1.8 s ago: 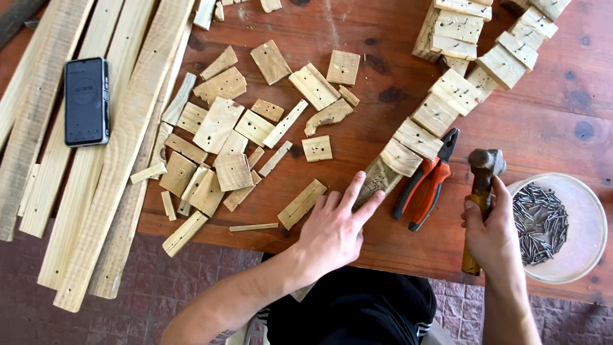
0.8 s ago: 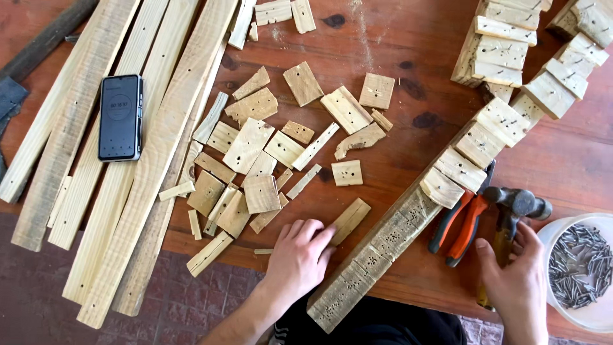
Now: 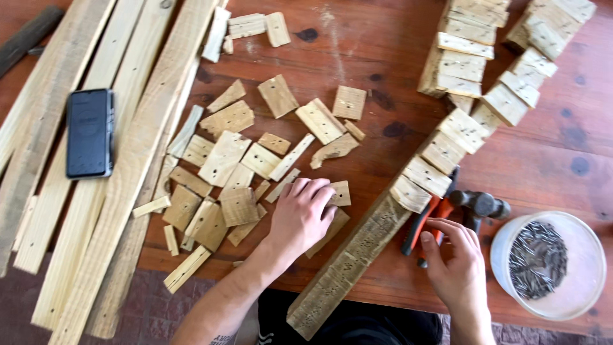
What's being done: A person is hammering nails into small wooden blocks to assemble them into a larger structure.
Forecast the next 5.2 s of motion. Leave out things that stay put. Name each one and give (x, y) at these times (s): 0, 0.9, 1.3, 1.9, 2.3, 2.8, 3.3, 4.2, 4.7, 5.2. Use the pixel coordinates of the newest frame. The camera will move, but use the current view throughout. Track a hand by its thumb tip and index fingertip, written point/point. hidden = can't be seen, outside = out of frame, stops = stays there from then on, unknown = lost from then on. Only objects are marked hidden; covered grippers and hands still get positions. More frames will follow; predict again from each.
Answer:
small pale block with two holes: (338, 194) (398, 213) (407, 219) (397, 218) (396, 218) (398, 219) (398, 218) (400, 218) (406, 218) (394, 213)
small steel nail: hidden hidden hidden hidden hidden hidden hidden hidden (528, 258) (411, 221)
left hand: (334, 208)/(332, 193) (402, 243)/(393, 194) (407, 240)/(407, 199) (397, 239)/(399, 198) (396, 238)/(399, 198) (398, 240)/(401, 199) (398, 239)/(401, 198) (398, 237)/(404, 200) (412, 241)/(407, 199) (400, 239)/(395, 194)
right hand: (425, 235)/(427, 223) (483, 262)/(480, 254) (494, 268)/(512, 251) (540, 267)/(545, 251) (519, 251)/(516, 237) (511, 249)/(503, 238) (497, 252)/(491, 245) (498, 252)/(497, 256) (510, 252)/(516, 247) (417, 225)/(417, 218)

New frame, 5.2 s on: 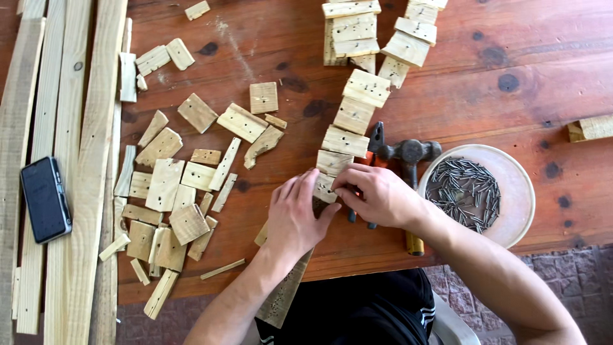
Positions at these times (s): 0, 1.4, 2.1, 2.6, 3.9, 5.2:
yellow-handled ball-peen hammer: (412, 178) (412, 178) (412, 178) (412, 178) (373, 204) (373, 220)
small steel nail: (332, 191) hidden (321, 188) (322, 188) hidden (318, 190)
left hand: (339, 211)/(317, 170) (335, 213)/(314, 171) (328, 191)/(320, 194) (326, 188)/(318, 192) (321, 191)/(320, 194) (334, 250)/(332, 204)
right hand: (338, 193)/(338, 187) (325, 187)/(327, 183) (366, 201)/(364, 190) (388, 198)/(407, 168) (359, 217)/(364, 172) (361, 235)/(370, 185)

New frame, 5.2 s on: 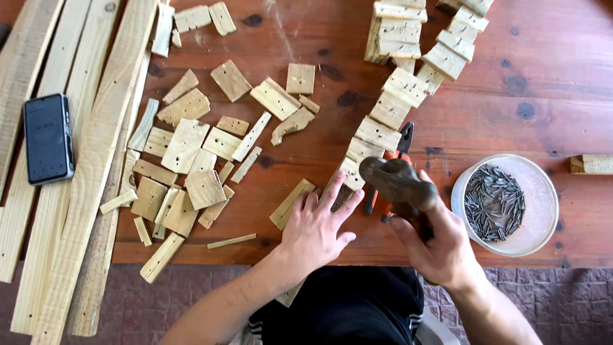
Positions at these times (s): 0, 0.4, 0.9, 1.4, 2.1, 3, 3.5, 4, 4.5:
yellow-handled ball-peen hammer: (412, 209) (405, 201) (426, 202) (404, 205) (440, 196) (427, 192) stops
square tan wooden block: (204, 189) (204, 189) (204, 189) (204, 189) (204, 189) (208, 191) (322, 209) (346, 200) (344, 199)
left hand: (352, 238)/(361, 191) (348, 233)/(362, 191) (318, 249)/(338, 212) (322, 244)/(325, 213) (329, 242)/(328, 210) (221, 212)/(198, 179) (312, 225)/(307, 190) (332, 213)/(333, 184) (331, 211)/(331, 185)
right hand: (398, 222)/(417, 175) (387, 211)/(399, 163) (412, 214)/(412, 185) (392, 216)/(395, 182) (428, 200)/(452, 167) (390, 189)/(400, 163) (334, 222)/(332, 201) (352, 219)/(349, 210) (348, 224)/(344, 210)

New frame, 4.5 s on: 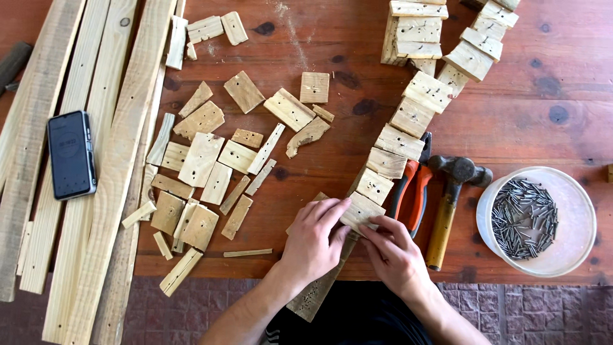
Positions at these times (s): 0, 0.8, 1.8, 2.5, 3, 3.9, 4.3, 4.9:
square tan wooden block: (362, 213) (239, 201) hidden (242, 198) stops
pale rectangular wooden block: (238, 156) (238, 156) (256, 172) (365, 205) (374, 209) (367, 211) stops
left hand: (349, 227)/(349, 200) (225, 203)/(221, 192) (268, 183)/(234, 160) (358, 220)/(353, 203) (377, 225)/(371, 205) (373, 221)/(368, 205) stops
right hand: (367, 239)/(362, 226) (296, 225)/(292, 213) (295, 206)/(292, 192) (373, 231)/(371, 218) (464, 234)/(465, 223) (534, 218)/(533, 202) (508, 215)/(505, 197) (526, 208)/(522, 205)

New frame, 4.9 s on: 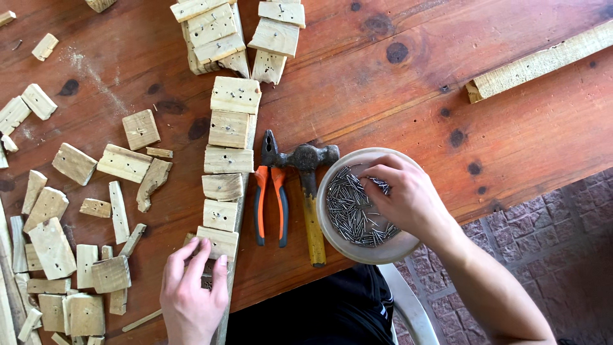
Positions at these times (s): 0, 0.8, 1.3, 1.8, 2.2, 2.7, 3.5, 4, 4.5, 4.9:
yellow-handled ball-peen hammer: (309, 196) (309, 196) (309, 196) (309, 196) (309, 196) (309, 196) (259, 214) (254, 262) (249, 269) (250, 268)
pale rectangular wooden block: (217, 242) (210, 244) (210, 242) (193, 247) (200, 239) (207, 244) (212, 240) (207, 243) (205, 242) (200, 250)
small steel nail: hidden (351, 176) (206, 249) (185, 255) (196, 250) (206, 246) stops
left hand: (222, 257)/(207, 241) (228, 271)/(204, 251) (240, 285)/(222, 250) (221, 285)/(202, 255) (213, 247)/(208, 248) (211, 246)/(206, 249) (214, 247)/(211, 246) (213, 246)/(206, 250) (210, 245)/(204, 249) (236, 315)/(208, 276)
right hand: (361, 180)/(358, 178) (359, 183)/(358, 179) (216, 251)/(212, 250) (197, 255)/(193, 254) (211, 250)/(197, 253) (278, 230)/(279, 199) (240, 240)/(244, 204) (241, 294)/(252, 294) (238, 293)/(249, 294) (234, 289)/(239, 263)

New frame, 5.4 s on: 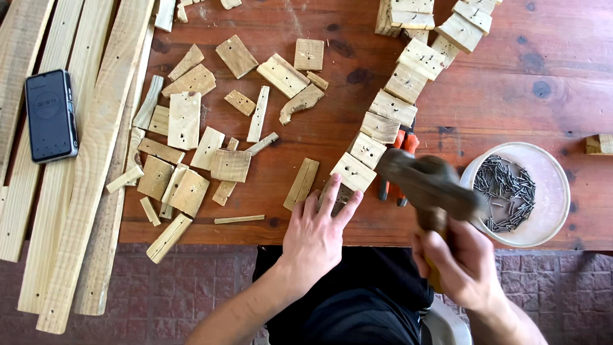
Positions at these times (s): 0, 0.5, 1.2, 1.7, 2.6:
yellow-handled ball-peen hammer: (433, 216) (434, 222) (440, 176) (436, 173) (429, 155)
long plank with blocks nailed on: (374, 140) (374, 140) (372, 139) (343, 142) (360, 79)
small pale block with two holes: (367, 150) (367, 150) (367, 150) (341, 154) (360, 90)
pale rectangular wooden block: (353, 172) (353, 172) (353, 172) (335, 178) (357, 112)
small steel nail: (353, 172) (353, 172) (353, 172) (336, 179) (359, 113)
left hand: (333, 229)/(357, 192) (331, 230)/(357, 193) (332, 227)/(356, 190) (331, 235)/(342, 194) (377, 167)/(360, 126)
right hand: (427, 234)/(424, 245) (420, 242)/(417, 267) (431, 192)/(452, 164) (426, 189)/(450, 164) (426, 165)/(448, 135)

